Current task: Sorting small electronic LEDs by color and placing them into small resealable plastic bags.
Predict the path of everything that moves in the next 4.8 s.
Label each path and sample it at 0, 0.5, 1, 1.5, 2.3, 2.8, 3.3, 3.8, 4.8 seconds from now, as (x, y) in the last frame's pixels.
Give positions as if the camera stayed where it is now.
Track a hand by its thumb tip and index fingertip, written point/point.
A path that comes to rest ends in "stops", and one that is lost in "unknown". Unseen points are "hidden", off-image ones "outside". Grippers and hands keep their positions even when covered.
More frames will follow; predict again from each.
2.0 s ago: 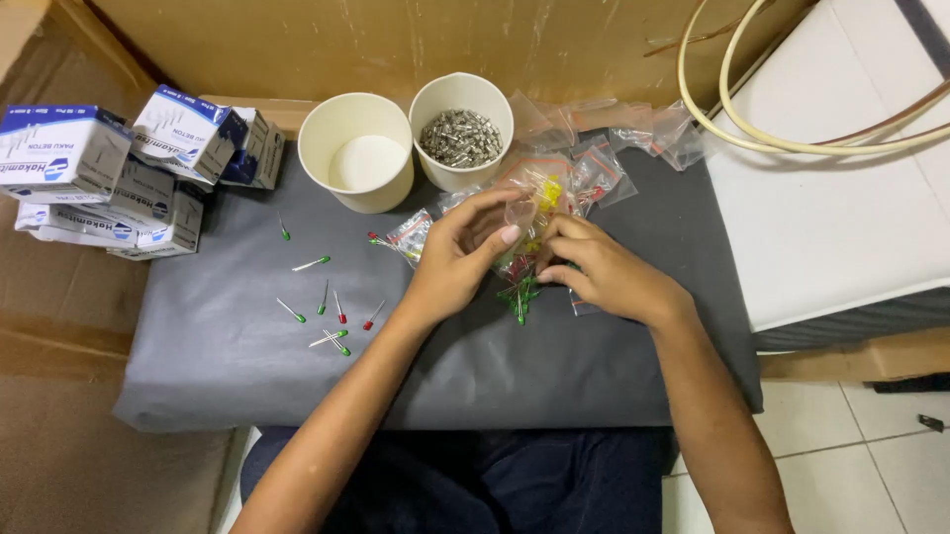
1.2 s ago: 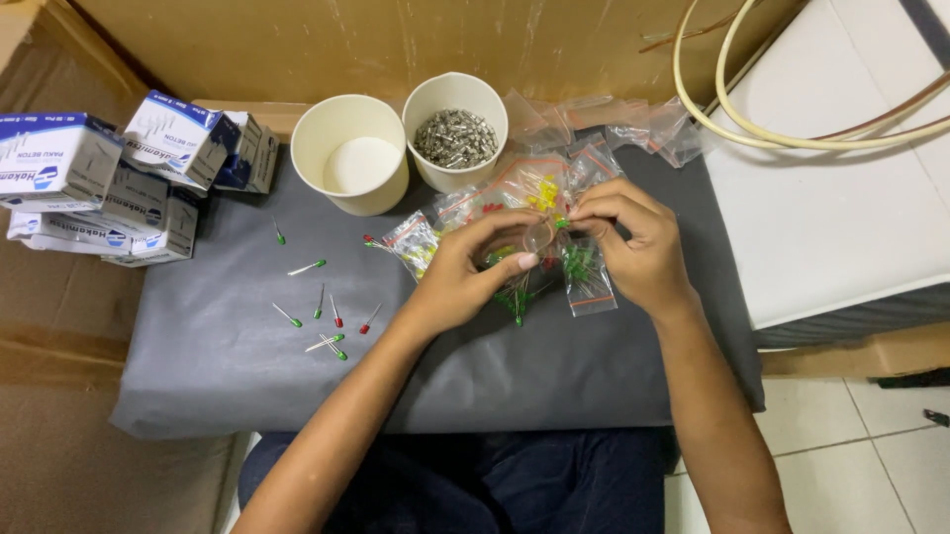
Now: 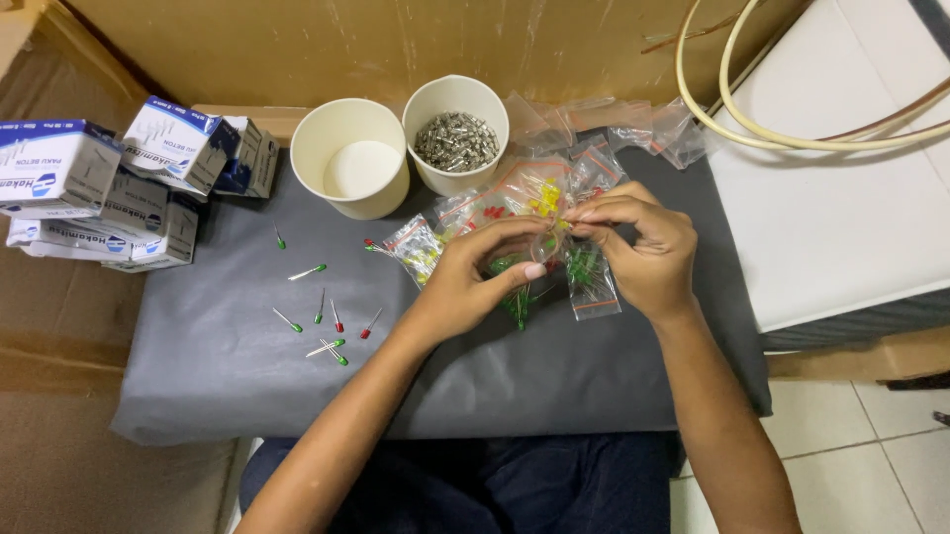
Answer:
small clear zip bag for green LEDs: (534, 255) (514, 240) (511, 241) (507, 237) (532, 253) (532, 250) (509, 240) (507, 240) (534, 247)
green LED: hidden hidden hidden (529, 300) (597, 222) hidden hidden hidden hidden
green LED: hidden hidden hidden hidden hidden hidden hidden (525, 291) (565, 226)
left hand: (546, 270)/(549, 226) (480, 211)/(507, 185) (486, 214)/(515, 189) (499, 229)/(499, 189) (526, 253)/(534, 217) (521, 250)/(529, 217) (496, 218)/(500, 186) (496, 218)/(500, 186) (525, 248)/(533, 215)
right hand: (567, 220)/(578, 217) (540, 263)/(541, 245) (540, 259)/(541, 257) (536, 307)/(533, 301) (594, 222)/(602, 215) (568, 228)/(565, 218) (530, 296)/(523, 288) (527, 287)/(524, 283) (562, 226)/(568, 223)

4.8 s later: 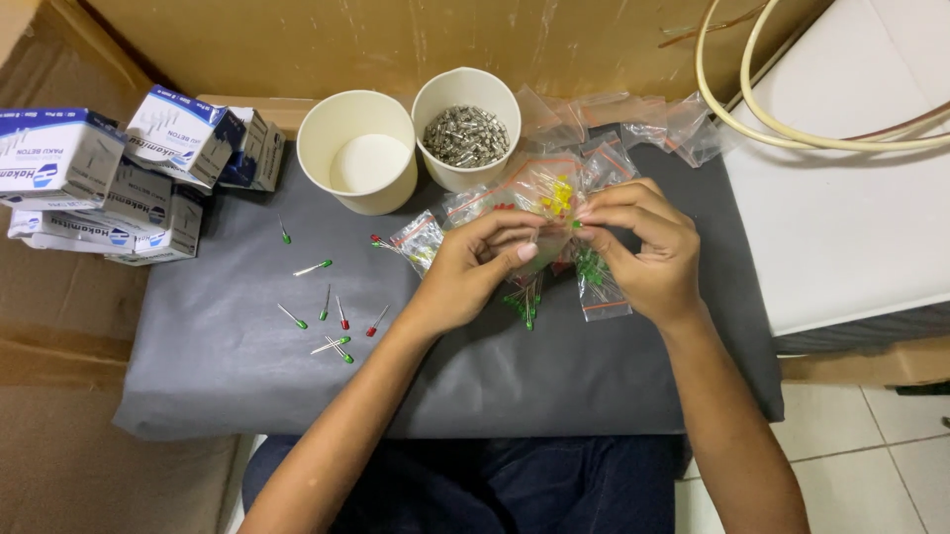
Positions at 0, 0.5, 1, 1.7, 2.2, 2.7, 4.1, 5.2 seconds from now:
small clear zip bag for green LEDs: (543, 245) (519, 237) (518, 238) (544, 250) (528, 243) (509, 232) (537, 248) (538, 245)
green LED: hidden hidden (533, 296) (595, 221) hidden hidden hidden hidden
green LED: hidden hidden hidden hidden hidden (524, 307) (566, 227) (560, 228)
left hand: (534, 246)/(543, 212) (504, 216)/(513, 185) (503, 214)/(511, 185) (536, 254)/(547, 221) (518, 228)/(525, 197) (499, 205)/(505, 177) (537, 244)/(543, 213) (533, 243)/(540, 211)
right hand: (573, 224)/(579, 221) (548, 271)/(539, 255) (536, 294)/(535, 290) (587, 222)/(597, 217) (576, 225)/(578, 208) (530, 307)/(518, 294) (574, 218)/(581, 216) (576, 214)/(580, 205)

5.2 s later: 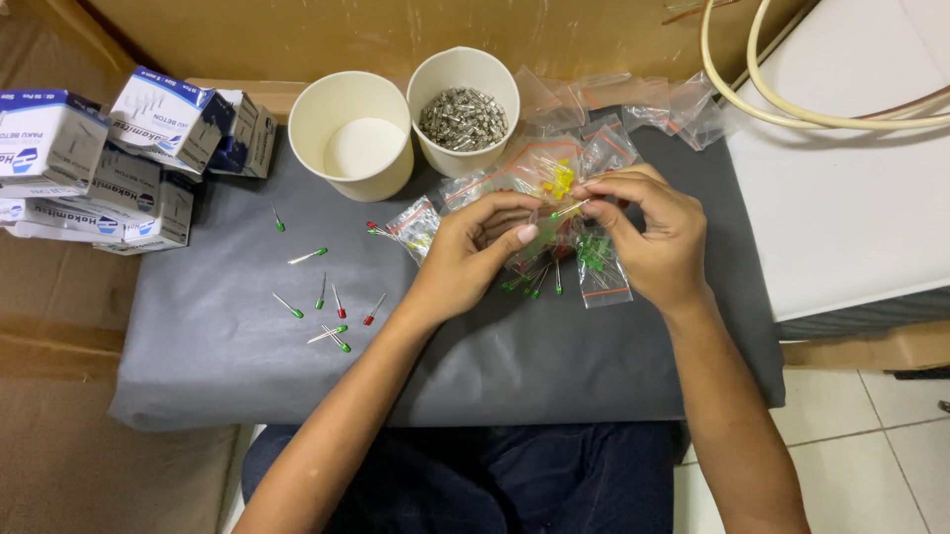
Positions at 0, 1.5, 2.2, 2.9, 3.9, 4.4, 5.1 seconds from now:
small clear zip bag for green LEDs: (539, 231) (541, 230) (540, 231) (514, 225) (515, 226) (541, 230) (533, 228)
green LED: (558, 282) (582, 207) hidden hidden hidden hidden hidden
green LED: hidden hidden hidden (535, 281) (543, 245) (575, 203) hidden
left hand: (534, 229)/(541, 196) (536, 230)/(538, 193) (534, 230)/(539, 197) (507, 201)/(504, 168) (509, 202)/(506, 171) (537, 230)/(534, 195) (527, 219)/(528, 189)
right hand: (578, 198)/(583, 189) (592, 198)/(590, 200) (587, 202)/(598, 192) (544, 277)/(536, 271) (558, 239)/(546, 233) (586, 193)/(591, 197) (578, 201)/(579, 192)

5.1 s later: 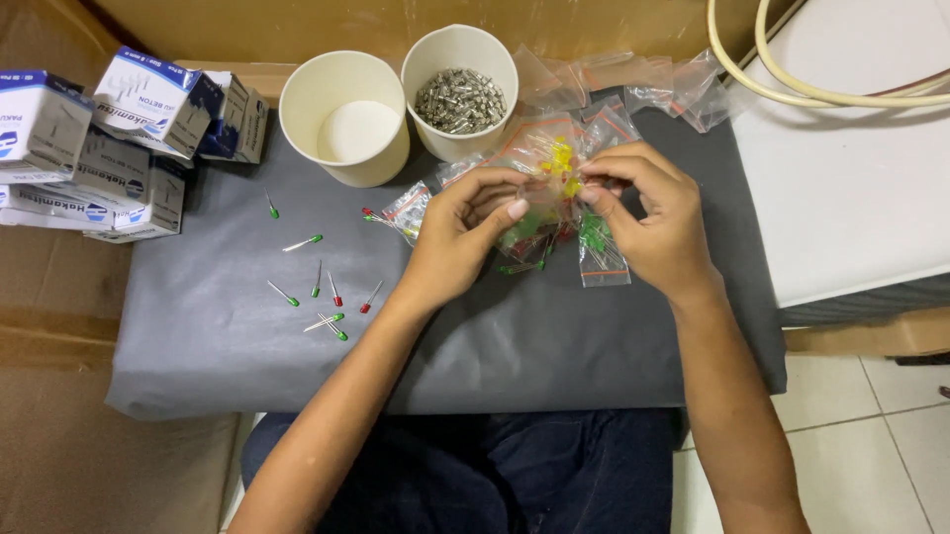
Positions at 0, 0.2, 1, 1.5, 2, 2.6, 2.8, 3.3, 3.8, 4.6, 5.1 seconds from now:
small clear zip bag for green LEDs: (533, 214) (516, 212) (530, 212) (543, 223) (515, 216) (523, 217) (540, 212) (539, 217) (508, 204) (509, 206) (537, 215)
green LED: (549, 248) (552, 246) (572, 206) (574, 203) hidden hidden hidden hidden hidden hidden hidden
green LED: (542, 263) (542, 263) (542, 263) (542, 263) (541, 263) (556, 233) (582, 195) hidden hidden hidden hidden
green LED: (512, 268) (512, 268) (512, 268) (512, 268) (512, 268) (512, 268) (512, 268) (512, 268) (508, 273) (534, 254) (575, 189)
left hand: (526, 205)/(528, 173) (513, 191)/(512, 161) (524, 202)/(522, 169) (537, 223)/(542, 190) (511, 190)/(513, 162) (519, 197)/(519, 167) (533, 215)/(530, 180) (533, 216)/(536, 184) (493, 179)/(495, 150) (498, 182)/(499, 151) (529, 212)/(531, 182)
right hand: (578, 185)/(579, 176) (560, 244)/(549, 232) (572, 202)/(580, 201) (582, 189)/(586, 186) (554, 255)/(542, 247) (561, 219)/(563, 228) (594, 185)/(591, 190) (584, 183)/(583, 172) (512, 280)/(512, 264) (540, 250)/(540, 247) (596, 182)/(592, 185)

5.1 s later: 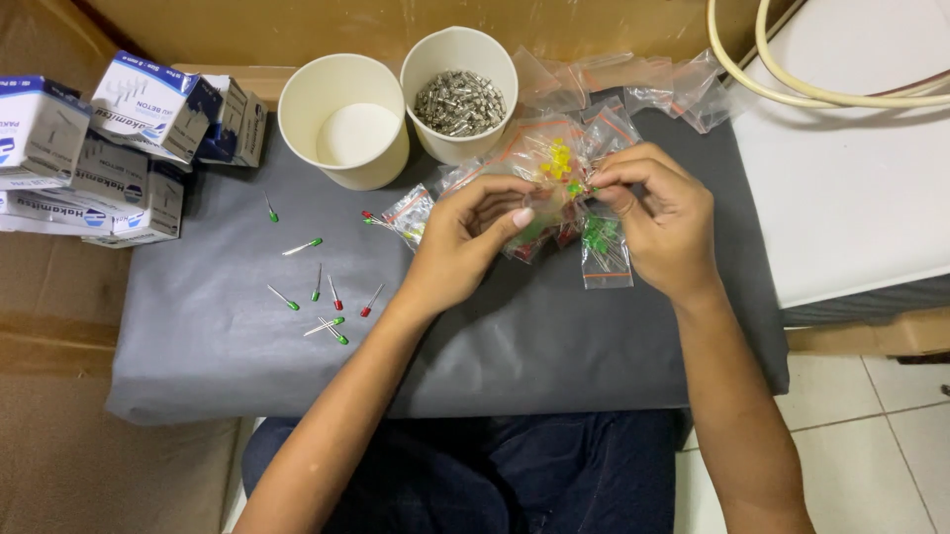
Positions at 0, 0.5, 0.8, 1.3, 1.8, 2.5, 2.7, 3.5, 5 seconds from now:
green LED: (576, 188) (587, 194) (611, 185) hidden hidden hidden hidden hidden hidden
left hand: (530, 212)/(532, 181) (536, 218)/(540, 188) (541, 226)/(547, 194) (539, 220)/(546, 189) (531, 210)/(545, 181) (553, 247)/(558, 187) (551, 228)/(548, 189) (542, 219)/(545, 217) (541, 216)/(533, 171)
right hand: (597, 181)/(592, 184) (592, 187)/(593, 162) (612, 179)/(612, 176) (566, 207)/(564, 196) (563, 204)/(570, 194) (578, 192)/(586, 190) (566, 202)/(575, 198) (556, 218)/(559, 220) (563, 210)/(563, 212)

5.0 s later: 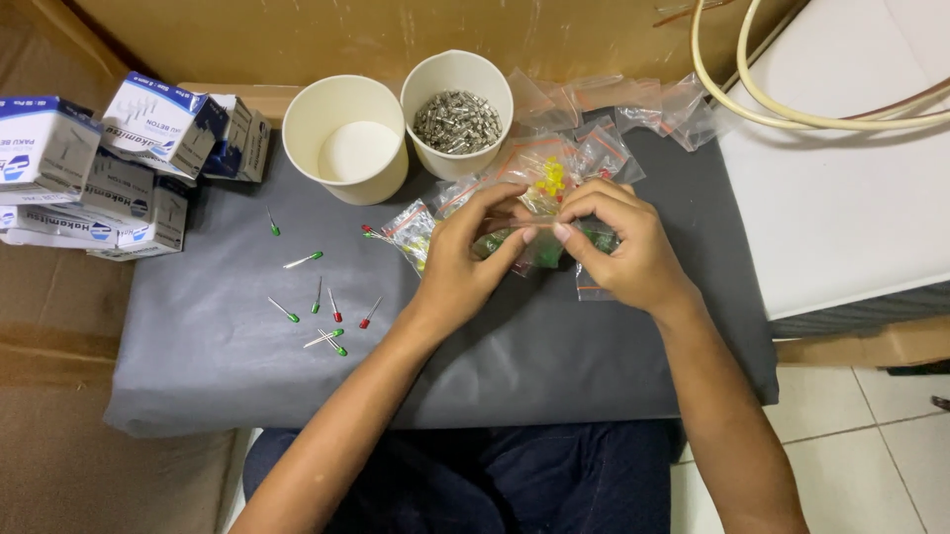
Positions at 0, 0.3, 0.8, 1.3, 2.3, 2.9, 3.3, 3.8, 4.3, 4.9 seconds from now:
small clear zip bag for green LEDs: (543, 242) (537, 248) (541, 247) (540, 244) (560, 222) (566, 173) (554, 173) (571, 160) (570, 151) (538, 175)
left hand: (534, 231)/(526, 187) (534, 232)/(528, 193) (537, 235)/(537, 206) (536, 235)/(531, 202) (554, 212)/(528, 150) (558, 190)/(536, 149) (547, 197)/(534, 149) (544, 191)/(549, 170) (546, 194)/(550, 171) (475, 242)/(485, 208)
right hand: (555, 224)/(556, 226) (542, 239)/(544, 231) (549, 233)/(546, 236) (546, 234)/(550, 236) (581, 192)/(576, 193) (569, 206)/(611, 146) (569, 190)/(569, 181) (563, 197)/(568, 155) (582, 180)/(588, 143) (547, 203)/(547, 169)

